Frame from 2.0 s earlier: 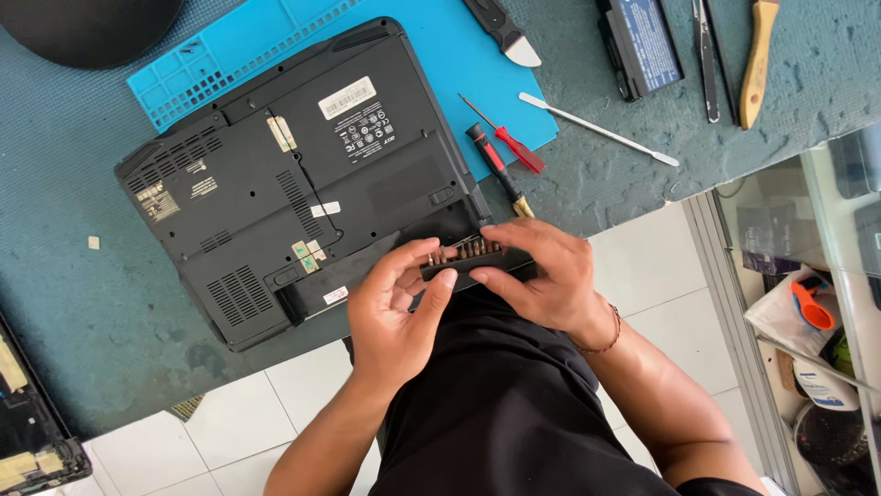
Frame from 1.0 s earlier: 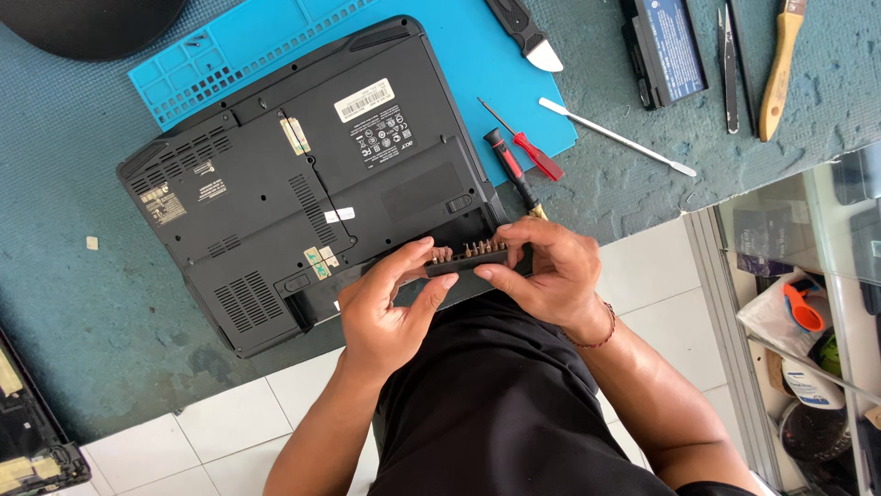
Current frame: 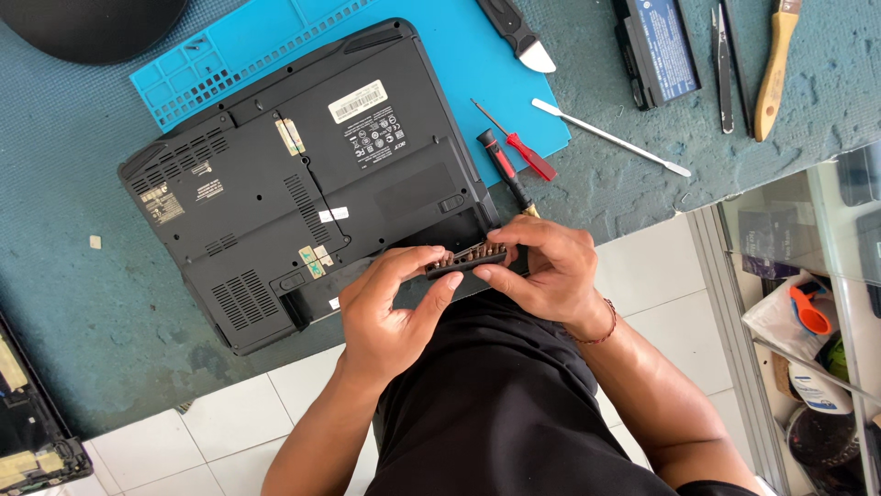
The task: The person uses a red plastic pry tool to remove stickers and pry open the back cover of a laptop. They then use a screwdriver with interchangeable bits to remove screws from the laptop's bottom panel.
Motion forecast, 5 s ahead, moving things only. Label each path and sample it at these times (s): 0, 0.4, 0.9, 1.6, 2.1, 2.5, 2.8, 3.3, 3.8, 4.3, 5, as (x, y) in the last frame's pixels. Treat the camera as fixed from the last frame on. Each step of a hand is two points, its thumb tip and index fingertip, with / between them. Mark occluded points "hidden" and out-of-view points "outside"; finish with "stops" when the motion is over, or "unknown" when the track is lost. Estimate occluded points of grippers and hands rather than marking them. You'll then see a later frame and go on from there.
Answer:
black screwdriver bit holder: (467, 260) (474, 267) (490, 259) (590, 177) stops
black and red interchangeable-bit screwdriver: (507, 171) (507, 171) (507, 171) (507, 171) (653, 165) (635, 202) (711, 171) (696, 194) (653, 195) (585, 207) (491, 231)
small metal screwdriver bit: hidden hidden (479, 266) (477, 261) hidden hidden hidden hidden hidden (526, 228) (405, 272)
small metal screwdriver bit: hidden hidden hidden (554, 241) (581, 220) (562, 239) (561, 227) (571, 210) (578, 196) stops
left hand: (458, 271)/(439, 249) (478, 274)/(470, 257) (483, 272)/(480, 271) (471, 264)/(474, 264) (538, 231)/(540, 239) (574, 241)/(564, 218) (560, 228)/(543, 229) (587, 174)/(582, 179) (526, 217)/(528, 245) (525, 237)/(517, 222) (398, 284)/(386, 278)
right hand: (478, 266)/(494, 232) (481, 271)/(487, 251) (494, 266)/(497, 244) (574, 175)/(583, 153) (622, 190)/(626, 175) (599, 221)/(607, 201) (678, 189)/(682, 177) (663, 219)/(665, 198) (626, 216)/(626, 204) (583, 216)/(574, 198) (475, 246)/(483, 222)

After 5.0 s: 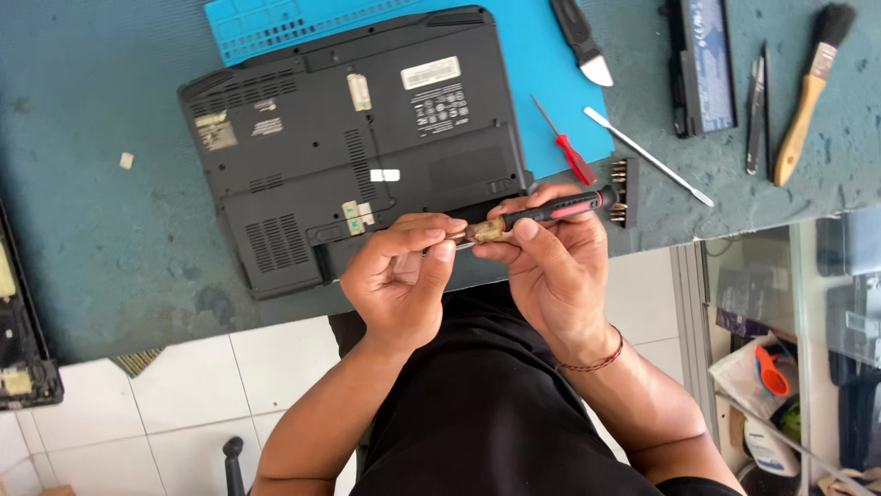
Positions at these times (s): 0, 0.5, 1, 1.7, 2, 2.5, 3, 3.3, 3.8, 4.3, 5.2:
black and red interchangeable-bit screwdriver: (542, 214) (510, 225) (489, 228) (477, 226) (469, 240) (455, 259) (463, 264) (459, 254) (434, 249) stops
small metal screwdriver bit: (457, 236) (434, 251) hidden hidden hidden hidden hidden hidden hidden hidden hidden
left hand: (452, 244)/(441, 236) (431, 262)/(420, 257) (440, 264)/(432, 244) (432, 252)/(434, 247) (432, 253)/(433, 249) (429, 251)/(430, 247) (451, 255)/(447, 248) (452, 250)/(445, 240) (441, 251)/(425, 244) (440, 248)/(423, 242) (428, 256)/(417, 243)
right hand: (527, 223)/(536, 203) (487, 238)/(498, 224) (468, 237)/(482, 180) (455, 236)/(471, 201) (445, 239)/(466, 214) (437, 255)/(442, 243) (448, 264)/(434, 255) (455, 274)/(481, 236) (432, 231)/(486, 221) (410, 271)/(439, 244) (444, 245)/(447, 242)

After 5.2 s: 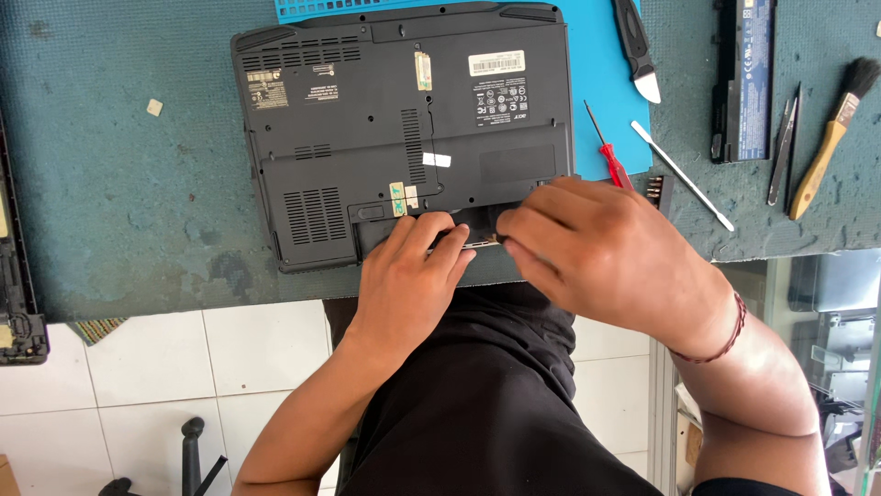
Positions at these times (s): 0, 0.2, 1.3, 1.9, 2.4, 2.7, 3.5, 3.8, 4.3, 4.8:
black and red interchangeable-bit screwdriver: (504, 238) (556, 210) (553, 230) (543, 230) (454, 249) (444, 251) (518, 249) (489, 271) (482, 280) (480, 281)
small metal screwdriver bit: hidden (481, 230) hidden (468, 229) hidden hidden (436, 234) (425, 250) stops
left hand: (464, 246)/(458, 231) (475, 247)/(465, 234) (491, 243)/(495, 232) (420, 232)/(415, 219) (397, 255)/(378, 251) (395, 244)/(388, 249) (402, 238)/(395, 252) (406, 248)/(405, 245) (412, 244)/(407, 246) (414, 244)/(404, 245)
right hand: (509, 234)/(511, 231) (554, 201)/(567, 195) (551, 217)/(572, 214) (530, 213)/(544, 223) (429, 242)/(451, 241) (423, 243)/(451, 245) (509, 245)/(528, 237) (484, 271)/(491, 261) (474, 281)/(487, 273) (472, 281)/(486, 278)

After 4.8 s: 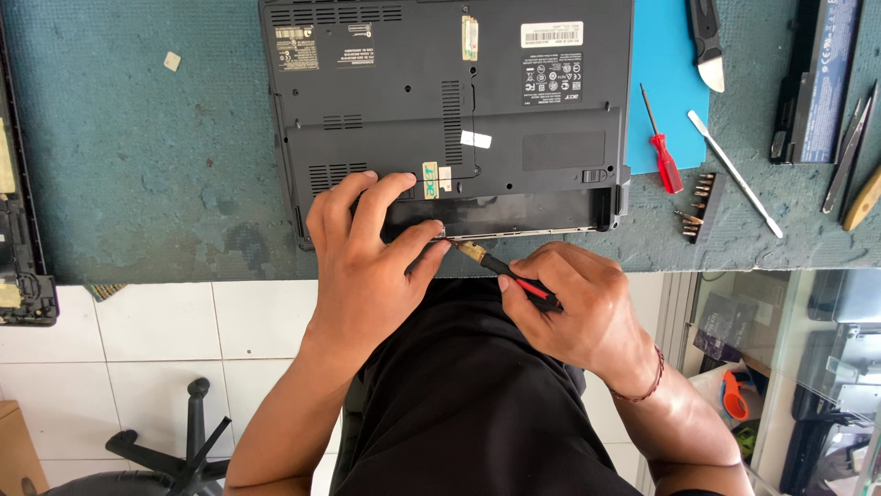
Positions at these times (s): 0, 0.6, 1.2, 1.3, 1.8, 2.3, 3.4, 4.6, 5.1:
black and red interchangeable-bit screwdriver: (512, 276) (507, 287) (501, 291) (500, 291) (506, 289) (506, 289) (527, 273) (536, 263) (535, 263)
small metal screwdriver bit: (450, 240) (451, 243) (451, 243) (445, 245) (452, 243) (452, 243) (465, 228) (475, 220) (474, 220)
right hand: (504, 274)/(520, 273) (502, 287)/(515, 280) (503, 297)/(505, 285) (503, 299)/(504, 288) (508, 287)/(508, 285) (507, 292)/(507, 284) (530, 275)/(531, 264) (534, 265)/(537, 255) (523, 274)/(538, 254)

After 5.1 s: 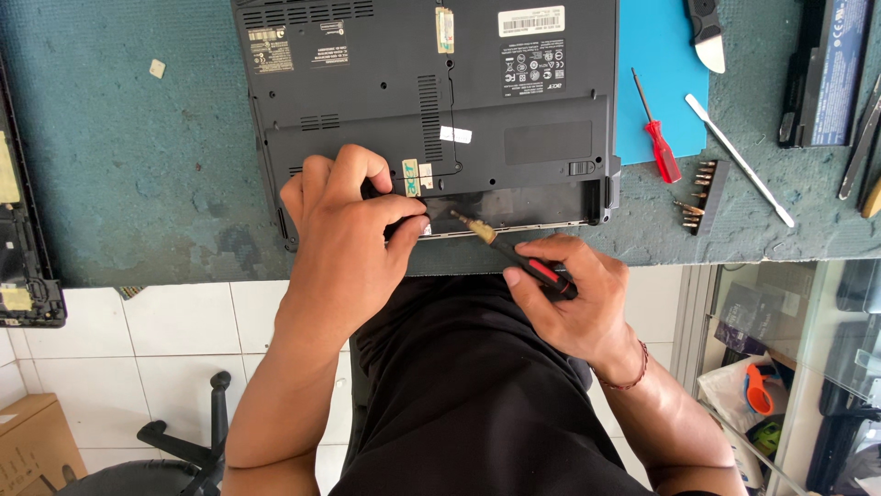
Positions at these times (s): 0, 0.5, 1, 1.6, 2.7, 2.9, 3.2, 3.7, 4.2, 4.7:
black and red interchangeable-bit screwdriver: (523, 259) (501, 270) (496, 279) (466, 303) (446, 305) stops
small metal screwdriver bit: (460, 216) (432, 240) (432, 239) (432, 251) (424, 249) stops
left hand: (424, 215)/(422, 220) (418, 223)/(403, 238) (405, 208)/(393, 225) (445, 289)/(437, 268) (437, 298)/(421, 265) (437, 295)/(422, 264) (437, 292)/(422, 260) stops
right hand: (511, 271)/(526, 250) (490, 272)/(501, 262) (490, 277)/(491, 266) (474, 314)/(466, 288) (446, 311)/(435, 260) (447, 309)/(435, 260) (447, 305)/(433, 256) stops

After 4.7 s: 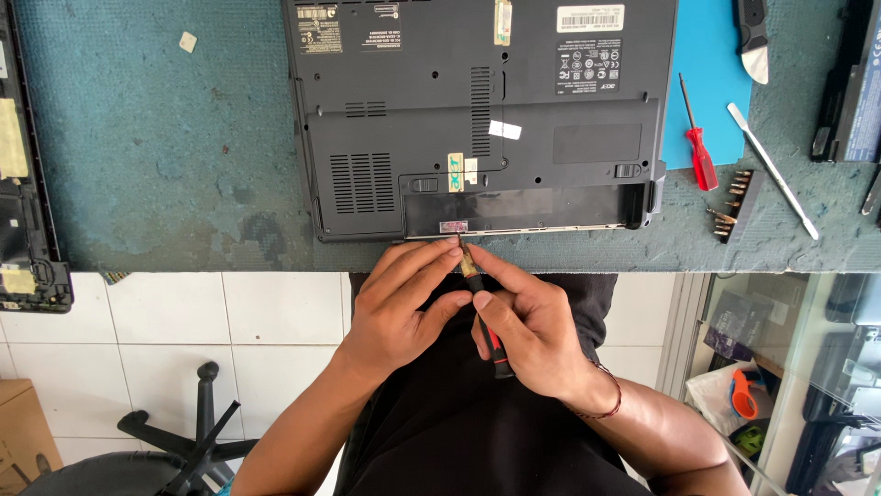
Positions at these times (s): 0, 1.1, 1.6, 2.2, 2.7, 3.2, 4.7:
black and red interchangeable-bit screwdriver: (483, 303) (481, 302) (482, 305) (485, 303) (488, 304) (490, 304) (586, 183)
silver metal spudger: (772, 171) (772, 171) (772, 171) (772, 171) (772, 171) (772, 171) (769, 149)
left hand: (471, 286)/(462, 249) (471, 285)/(463, 252) (466, 283)/(463, 256) (472, 277)/(468, 254) (472, 279)/(469, 253) (472, 276)/(469, 251) (704, 240)/(695, 225)
right hand: (482, 297)/(465, 251) (479, 301)/(469, 250) (481, 305)/(468, 253) (482, 303)/(471, 252) (487, 303)/(471, 254) (489, 298)/(470, 253) (760, 156)/(772, 155)

